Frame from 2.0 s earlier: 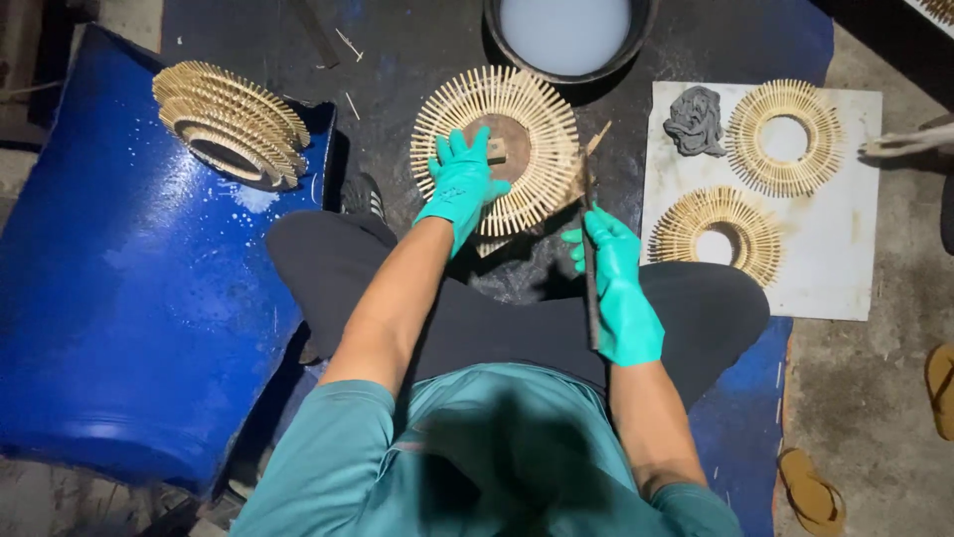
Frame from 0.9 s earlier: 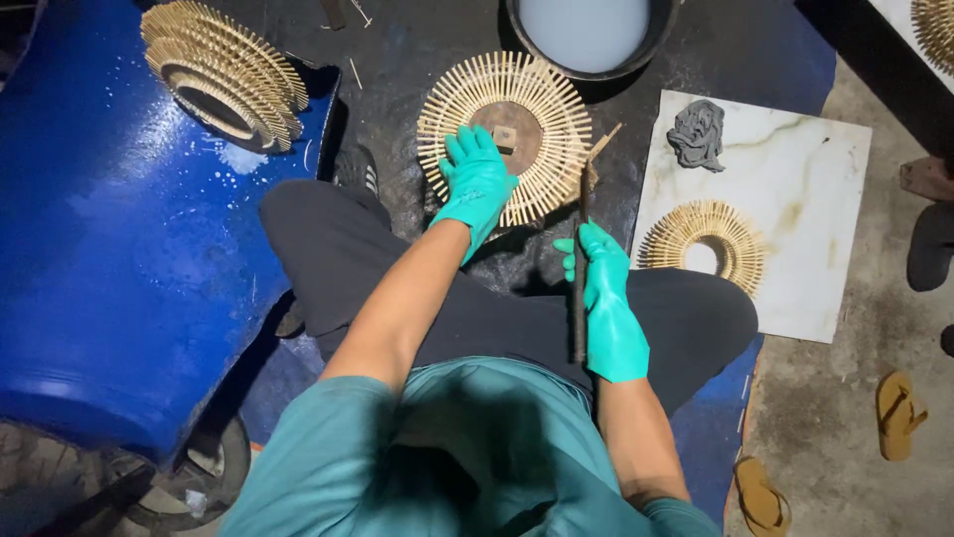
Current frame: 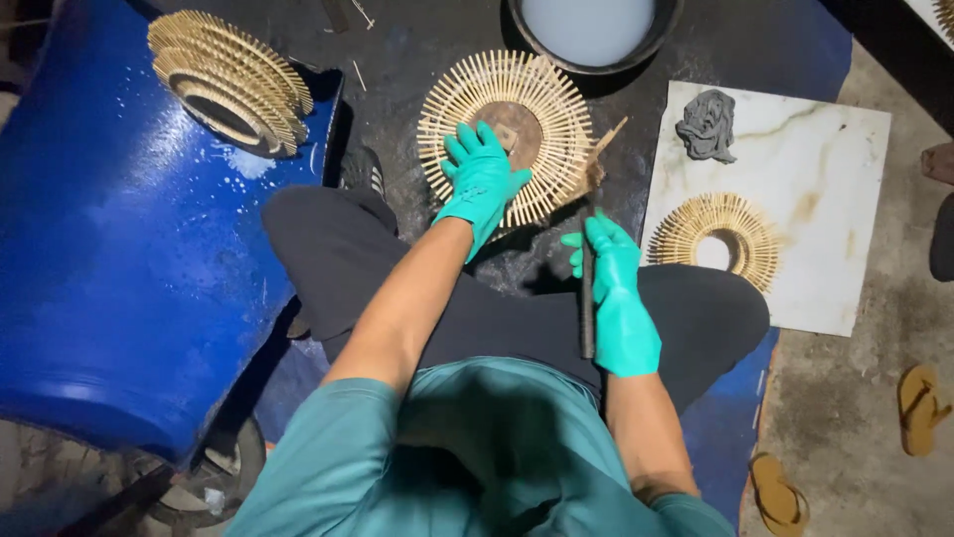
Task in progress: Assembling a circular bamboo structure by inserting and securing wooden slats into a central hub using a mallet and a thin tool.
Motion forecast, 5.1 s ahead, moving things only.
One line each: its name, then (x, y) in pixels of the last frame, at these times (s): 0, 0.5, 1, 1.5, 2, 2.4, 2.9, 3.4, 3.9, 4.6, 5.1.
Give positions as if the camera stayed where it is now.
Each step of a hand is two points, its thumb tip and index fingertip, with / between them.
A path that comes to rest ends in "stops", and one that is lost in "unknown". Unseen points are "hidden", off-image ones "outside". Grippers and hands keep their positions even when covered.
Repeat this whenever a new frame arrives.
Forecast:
left hand: (523, 180)/(477, 123) (520, 185)/(482, 120) (511, 190)/(489, 117) (516, 189)/(485, 115) (513, 185)/(476, 119) (514, 183)/(478, 122) (505, 189)/(481, 121) (500, 188)/(483, 116) (525, 181)/(478, 131) (506, 188)/(481, 128) (512, 185)/(482, 119)
right hand: (595, 223)/(594, 212) (597, 222)/(594, 211) (602, 219)/(598, 210) (602, 219)/(599, 207) (598, 219)/(594, 209) (598, 216)/(594, 207) (598, 216)/(596, 205) (596, 213)/(594, 201) (581, 236)/(578, 230) (585, 235)/(583, 227) (589, 228)/(583, 223)

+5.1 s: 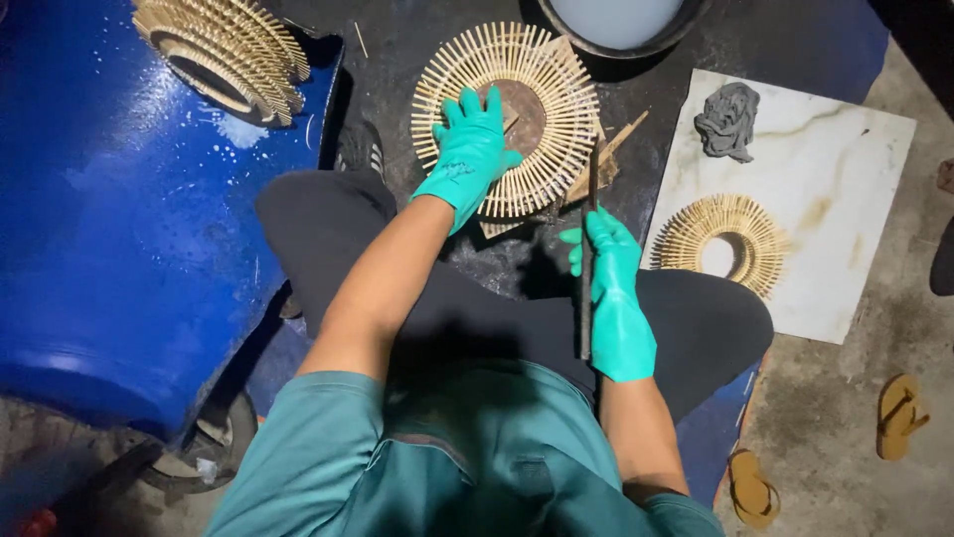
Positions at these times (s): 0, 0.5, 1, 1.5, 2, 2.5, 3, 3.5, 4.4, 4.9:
bamboo slat ring with wooden hub: (505, 119) (507, 116) (507, 121) (510, 115) (509, 112) (512, 115) (512, 112) (513, 112) (529, 100) (532, 105)
long dark metal rod: (589, 251) (586, 252) (593, 252) (595, 246) (593, 245) (599, 245) (602, 243) (595, 251) (605, 243) (609, 246)
left hand: (517, 164)/(491, 88) (513, 162)/(489, 85) (518, 163)/(490, 88) (511, 161)/(487, 86) (518, 155)/(487, 85) (516, 156)/(496, 81) (523, 154)/(495, 79) (518, 153)/(503, 74) (529, 145)/(510, 76) (519, 147)/(508, 92)
right hand: (595, 216)/(589, 210) (597, 215)/(592, 207) (594, 213)/(590, 204) (597, 213)/(592, 205) (601, 210)/(599, 197) (601, 209)/(599, 197) (603, 209)/(599, 198) (605, 208)/(603, 196) (616, 206)/(611, 195) (618, 204)/(611, 193)

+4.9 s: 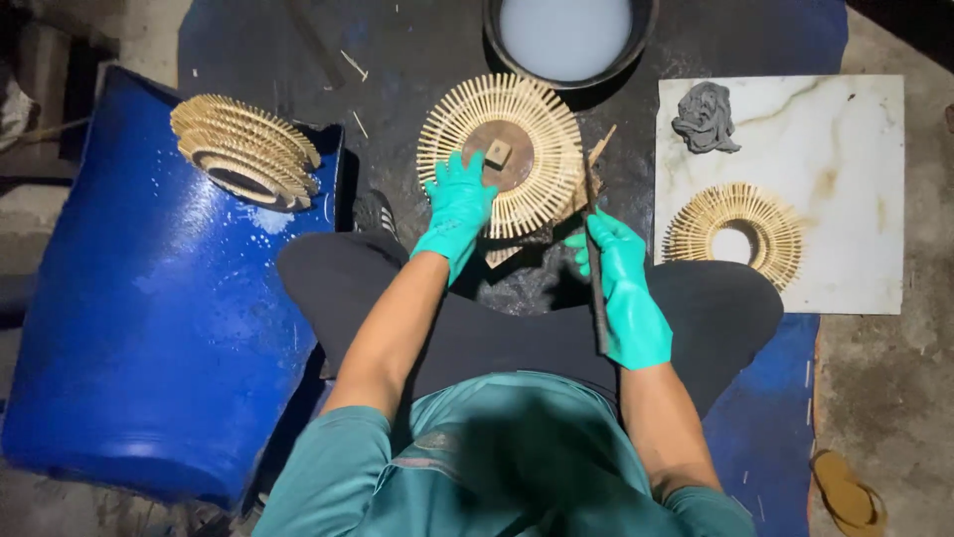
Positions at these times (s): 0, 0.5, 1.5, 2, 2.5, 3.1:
left hand: (497, 191)/(477, 151) (496, 195)/(474, 160) (487, 192)/(469, 161) (485, 192)/(464, 156) (488, 195)/(462, 157) (490, 189)/(457, 154)

